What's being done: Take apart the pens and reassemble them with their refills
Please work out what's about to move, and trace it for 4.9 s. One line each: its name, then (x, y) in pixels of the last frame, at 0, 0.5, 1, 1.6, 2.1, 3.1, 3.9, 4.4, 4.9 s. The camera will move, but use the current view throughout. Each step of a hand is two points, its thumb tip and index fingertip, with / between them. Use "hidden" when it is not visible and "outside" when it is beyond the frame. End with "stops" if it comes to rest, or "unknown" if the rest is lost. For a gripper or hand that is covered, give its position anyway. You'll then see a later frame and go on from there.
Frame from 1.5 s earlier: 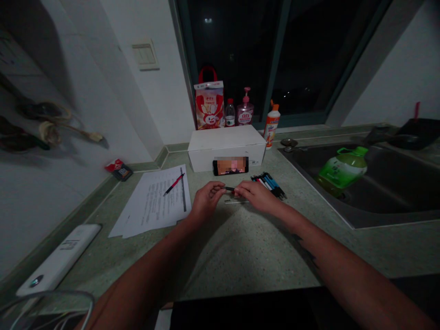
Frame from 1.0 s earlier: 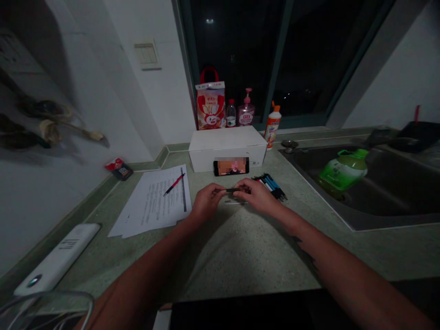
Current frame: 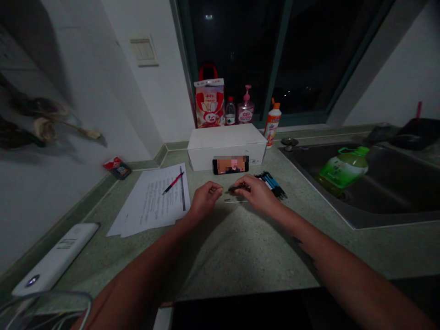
black pen grip section: (234, 189) (232, 212) (232, 193) (233, 191) (233, 192) (231, 192) (237, 209) stops
left hand: (222, 190)/(222, 191) (218, 199)/(222, 201) (225, 194)/(224, 194) (227, 193)/(226, 193) (229, 195)/(228, 194) (226, 193)/(226, 192) (231, 204)/(232, 202) (224, 200)/(227, 202) (223, 200)/(225, 203)
right hand: (236, 192)/(235, 189) (233, 217)/(229, 211) (233, 197)/(234, 195) (234, 194)/(235, 192) (235, 189)/(234, 195) (233, 191)/(233, 193) (239, 200)/(240, 202) stops

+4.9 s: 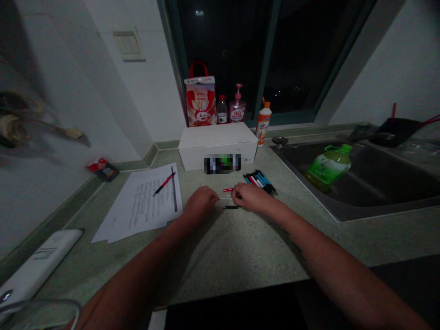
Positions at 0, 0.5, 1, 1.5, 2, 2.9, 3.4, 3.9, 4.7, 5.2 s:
red pen barrel with black clicker: (228, 190) (228, 190) (229, 190) (229, 193) (229, 193) (229, 196) (227, 190) (236, 182) (234, 181) (233, 179)
thin white pen refill: (228, 200) (228, 200) (228, 200) (228, 200) (228, 200) (228, 200) (228, 200) (228, 199) (220, 184) (223, 181)
left hand: (215, 198)/(218, 201) (218, 199)/(221, 202) (226, 198)/(229, 196) (222, 196)/(223, 196) (221, 196)/(221, 199) (217, 194)/(219, 196) (218, 189)/(218, 188) (217, 196)/(218, 198) (208, 186)/(209, 188) (220, 191)/(219, 183)
right hand: (235, 197)/(235, 199) (232, 197)/(232, 201) (233, 191)/(232, 190) (234, 192)/(234, 193) (234, 193)/(234, 193) (232, 195)/(232, 196) (230, 193)/(228, 192) (233, 184)/(232, 183) (235, 184)/(231, 182) (236, 186)/(225, 179)

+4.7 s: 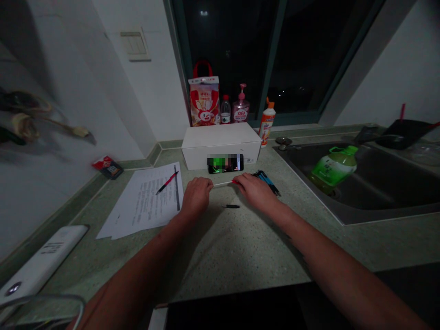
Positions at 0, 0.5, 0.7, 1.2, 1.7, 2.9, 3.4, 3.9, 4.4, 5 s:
red pen barrel with black clicker: (236, 182) (236, 180) (235, 179) (232, 181) (233, 182) (231, 190) (233, 192) (232, 193) (231, 191) (230, 189)
black pen grip section: (232, 206) (232, 206) (232, 207) (210, 179) (210, 180) (221, 191) (221, 192) (222, 193) (222, 190) (222, 189)
left hand: (211, 186)/(212, 188) (222, 192)/(221, 183) (229, 210)/(230, 205) (206, 182)/(207, 181) (206, 183)/(208, 181) (218, 192)/(220, 190) (217, 193)/(221, 191) (219, 194)/(221, 192) (218, 189)/(219, 189) (218, 189)/(217, 188)
right hand: (237, 185)/(233, 183) (238, 187)/(227, 180) (240, 184)/(230, 174) (241, 185)/(229, 180) (242, 186)/(229, 181) (234, 190)/(227, 191) (232, 193)/(228, 193) (231, 191)/(229, 197) (230, 190)/(227, 192) (229, 189)/(227, 191)

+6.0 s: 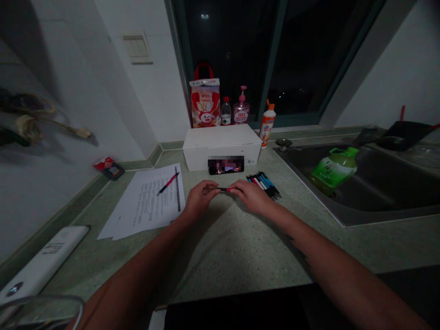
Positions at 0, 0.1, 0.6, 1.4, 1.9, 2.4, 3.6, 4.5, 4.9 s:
red pen barrel with black clicker: (231, 190) (231, 190) (233, 190) (236, 182) (236, 182) (261, 168) (270, 177) stops
red and black pen: (168, 183) (168, 183) (168, 183) (168, 183) (168, 183) (168, 183) (171, 181) (229, 193) (230, 193)
black pen grip section: hidden hidden hidden hidden hidden (161, 191) hidden (222, 193) (221, 195)
left hand: (219, 190)/(217, 187) (218, 189)/(218, 188) (219, 191)/(220, 190) (222, 194)/(221, 192) (223, 194)/(222, 193) (222, 194)/(222, 190) (164, 186)/(164, 185) (221, 192)/(221, 192) (223, 196)/(223, 195)
right hand: (230, 190)/(227, 192) (230, 191)/(227, 192) (231, 191)/(228, 194) (238, 177)/(239, 162) (238, 178)/(236, 165) (257, 163)/(257, 158) (271, 173)/(275, 171) (229, 195)/(228, 194) (231, 196)/(230, 195)

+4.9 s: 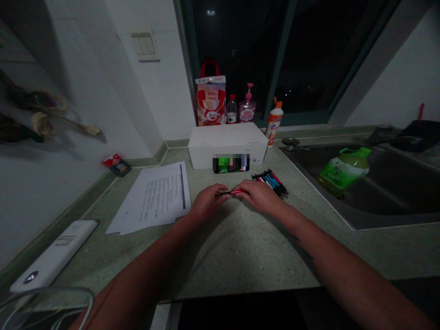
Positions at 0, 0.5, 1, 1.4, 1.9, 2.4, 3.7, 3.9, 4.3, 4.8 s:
thin white pen refill: hidden hidden hidden hidden (229, 189) (222, 185) (231, 193) (233, 193) (236, 191) (240, 201)
black pen grip section: (225, 193) (225, 195) (225, 194) (223, 195) (220, 192) (212, 189) (223, 194) (223, 194) (219, 194) (222, 198)
left hand: (228, 195)/(228, 194) (228, 197)/(230, 194) (228, 196)/(230, 196) (227, 193)/(228, 196) (227, 193)/(228, 192) (217, 188)/(218, 189) (227, 195)/(229, 195) (228, 197)/(231, 192) (224, 194)/(226, 194) (225, 200)/(226, 201)
right hand: (236, 195)/(235, 194) (233, 196)/(232, 195) (234, 194)/(233, 194) (233, 193)/(232, 195) (237, 190)/(235, 189) (242, 188)/(237, 188) (234, 193)/(232, 190) (236, 192)/(235, 193) (244, 188)/(243, 191) (252, 197)/(249, 201)

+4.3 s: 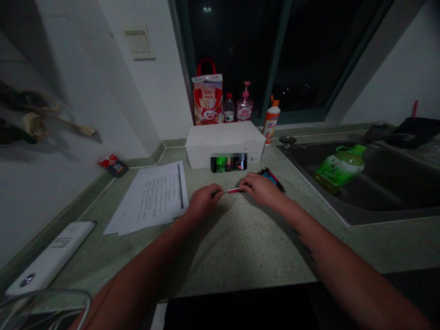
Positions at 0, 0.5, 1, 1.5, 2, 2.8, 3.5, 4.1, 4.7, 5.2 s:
thin white pen refill: (232, 190) (237, 200) (235, 199) (231, 199) stops
black pen grip section: (217, 193) (220, 197) (223, 195) (229, 189) (229, 189) (229, 190) (233, 200) (232, 193) (229, 191) (233, 188)
right hand: (242, 187)/(241, 190) (249, 195)/(246, 199) (232, 198)/(229, 194) (235, 186)/(235, 193) (232, 187)/(233, 193) (230, 191)/(228, 194) (233, 205)/(231, 203) (232, 197)/(232, 194) (230, 192)/(230, 192) (231, 192)/(230, 189)

